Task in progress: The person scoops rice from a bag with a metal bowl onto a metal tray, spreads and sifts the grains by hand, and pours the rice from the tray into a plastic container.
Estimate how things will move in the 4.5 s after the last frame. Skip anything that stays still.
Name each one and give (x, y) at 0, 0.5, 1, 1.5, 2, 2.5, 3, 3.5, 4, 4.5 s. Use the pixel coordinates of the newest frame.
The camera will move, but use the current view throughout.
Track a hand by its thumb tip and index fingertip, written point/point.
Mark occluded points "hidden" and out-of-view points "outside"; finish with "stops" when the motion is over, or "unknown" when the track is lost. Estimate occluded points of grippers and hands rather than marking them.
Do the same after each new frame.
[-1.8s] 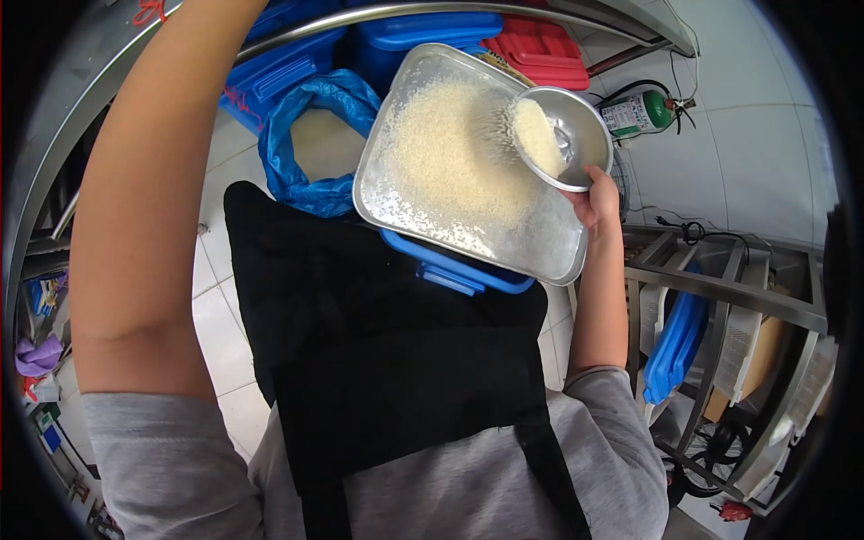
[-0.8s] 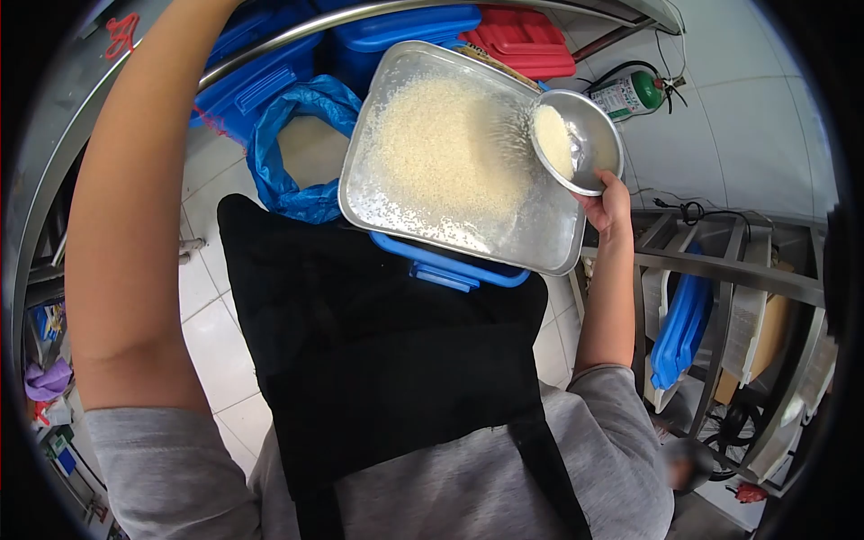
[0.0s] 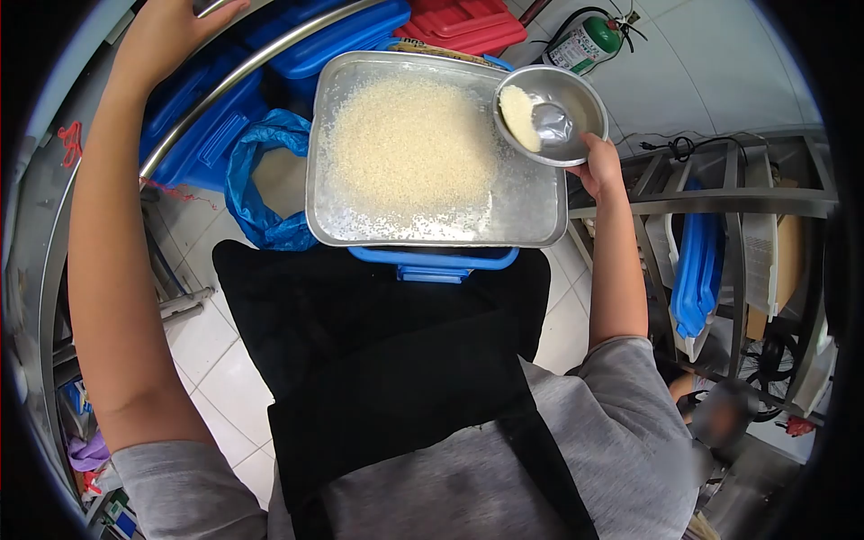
round metal bowl: (551, 116) (549, 125) (569, 108) (548, 113) (385, 147) (123, 37) (116, 49) stops
rectangular metal tray: (435, 153) (435, 153) (435, 153) (435, 153) (435, 153) (435, 153) (435, 153) (435, 155) (430, 180) (434, 181)
left hand: (242, 6)/outside (239, 0)/outside outside (278, 24)/outside (331, 178)/(334, 155) (76, 103)/(84, 92) (344, 214)/(348, 181) (323, 213)/(314, 190) (315, 246)/(299, 218) (363, 251)/(362, 209)
right hand: (580, 133)/(571, 124) (582, 137)/(578, 122) (603, 155)/(618, 103) (581, 167)/(610, 124) (514, 161)/(536, 140) (501, 179)/(513, 175) (424, 205)/(418, 170) (437, 167)/(427, 147) (349, 235)/(324, 214) (414, 171)/(409, 143)

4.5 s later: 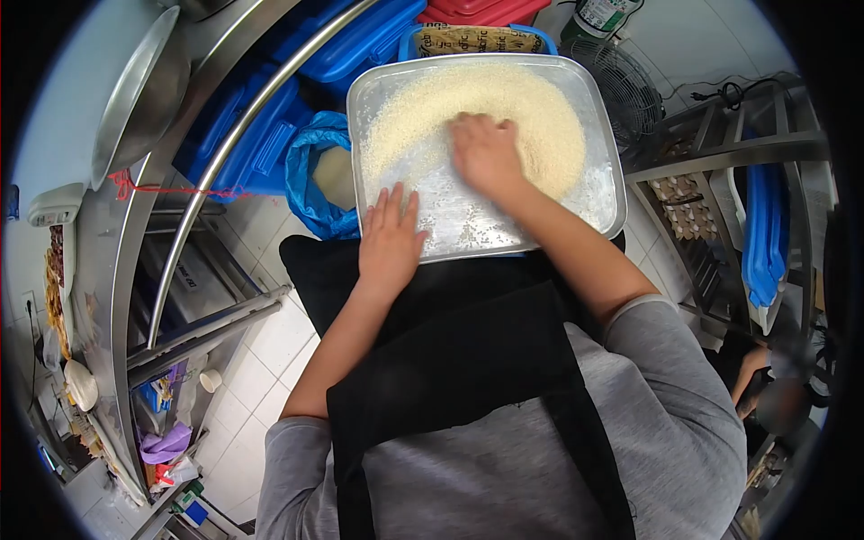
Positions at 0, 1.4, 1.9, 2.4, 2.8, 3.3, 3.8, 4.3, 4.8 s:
left hand: (422, 233)/(414, 193) (436, 239)/(419, 190) (436, 239)/(410, 189) (437, 239)/(411, 190) (437, 239)/(411, 190) (436, 239)/(411, 190) (435, 238)/(411, 190) (437, 240)/(411, 191) (439, 220)/(409, 184)
right hand: (461, 149)/(450, 123) (430, 197)/(423, 158) (427, 169)/(431, 133) (486, 129)/(497, 95) (411, 147)/(416, 113) (504, 173)/(510, 135) (495, 125)/(498, 87) (426, 158)/(422, 123) (480, 131)/(482, 99)

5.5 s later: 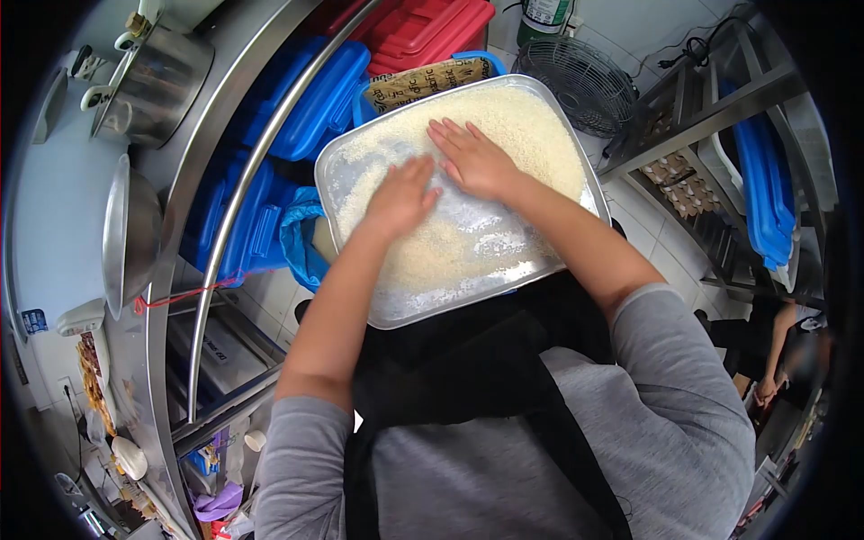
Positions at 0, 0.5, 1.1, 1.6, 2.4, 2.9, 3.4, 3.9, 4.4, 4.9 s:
left hand: (437, 189)/(426, 157) (392, 270)/(380, 239) (406, 277)/(387, 240) stops
right hand: (443, 164)/(432, 129) (420, 204)/(395, 178) (401, 180)/(381, 155) (397, 190)/(375, 163) (464, 140)/(465, 107) (471, 156)/(471, 119) (424, 206)/(416, 169) (512, 215)/(508, 175) (475, 181)/(467, 142) (447, 225)/(441, 186)

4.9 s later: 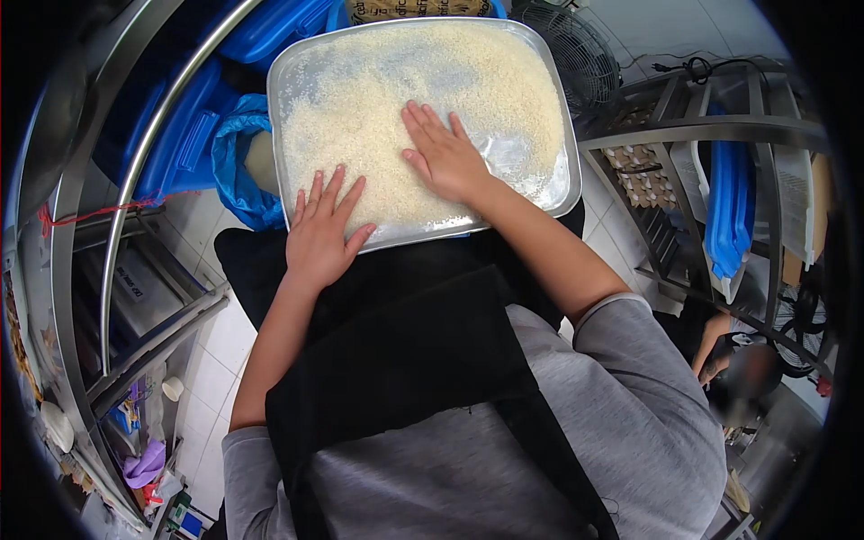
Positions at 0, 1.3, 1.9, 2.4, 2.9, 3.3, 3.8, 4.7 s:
right hand: (409, 151)/(411, 108) (417, 85)/(419, 50) (450, 56)/(458, 28) (483, 51)/(493, 24) (426, 86)/(430, 54) (474, 87)/(482, 57) (501, 128)/(510, 92) (500, 85)/(517, 57)

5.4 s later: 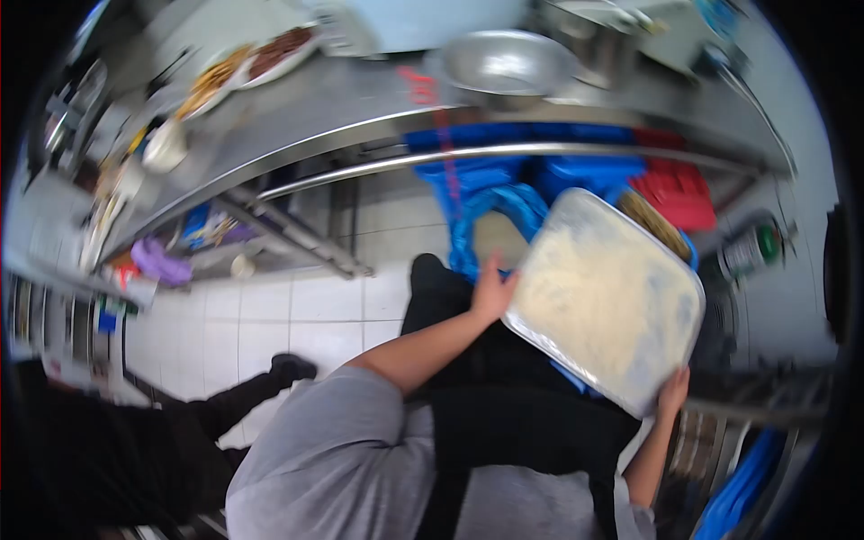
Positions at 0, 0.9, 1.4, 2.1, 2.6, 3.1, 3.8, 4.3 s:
round metal bowl: (505, 67) (505, 67) (505, 67) (505, 67) (505, 67) (505, 67) (506, 71) (489, 256)
rectangular metal tray: (606, 300) (550, 255) (579, 264) (659, 304) (668, 295) (747, 303) (672, 294) (634, 283)
left hand: (518, 273)/(509, 253) (454, 247)/(453, 240) (508, 276)/(517, 248) (607, 342)/(621, 289) (538, 321)/(539, 282) (521, 264)/(513, 236) (467, 97)/(469, 83) (462, 266)/(462, 240)
right hand: (679, 367)/(684, 364) (629, 309)/(631, 305) (620, 336)/(635, 329) (648, 338)/(649, 334) (645, 329)/(648, 326) (725, 399)/(743, 382) (620, 350)/(622, 295) (565, 287)/(577, 261)

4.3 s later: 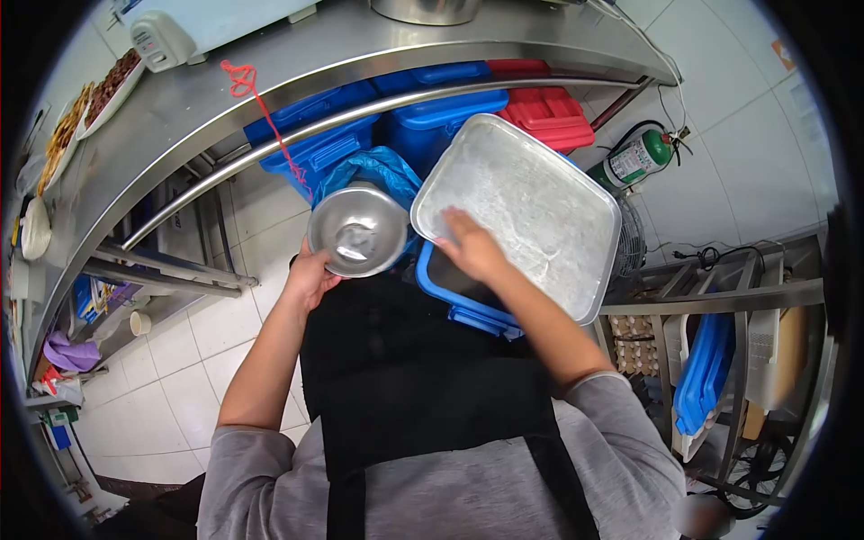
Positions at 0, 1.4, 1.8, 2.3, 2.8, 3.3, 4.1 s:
round metal bowl: (358, 232) (373, 231) (378, 216) (368, 217) (355, 218) (349, 218) (462, 235)
rectangular metal tray: (520, 216) (510, 214) (510, 214) (510, 214) (510, 214) (517, 221) (533, 237)
left hand: (332, 253)/(326, 225) (371, 244)/(367, 223) (361, 231)/(350, 213) (348, 237)/(337, 215) (337, 237)/(326, 214) (327, 240)/(317, 214) (428, 251)/(421, 213)
right hand: (446, 240)/(452, 211) (512, 233)/(522, 204) unknown

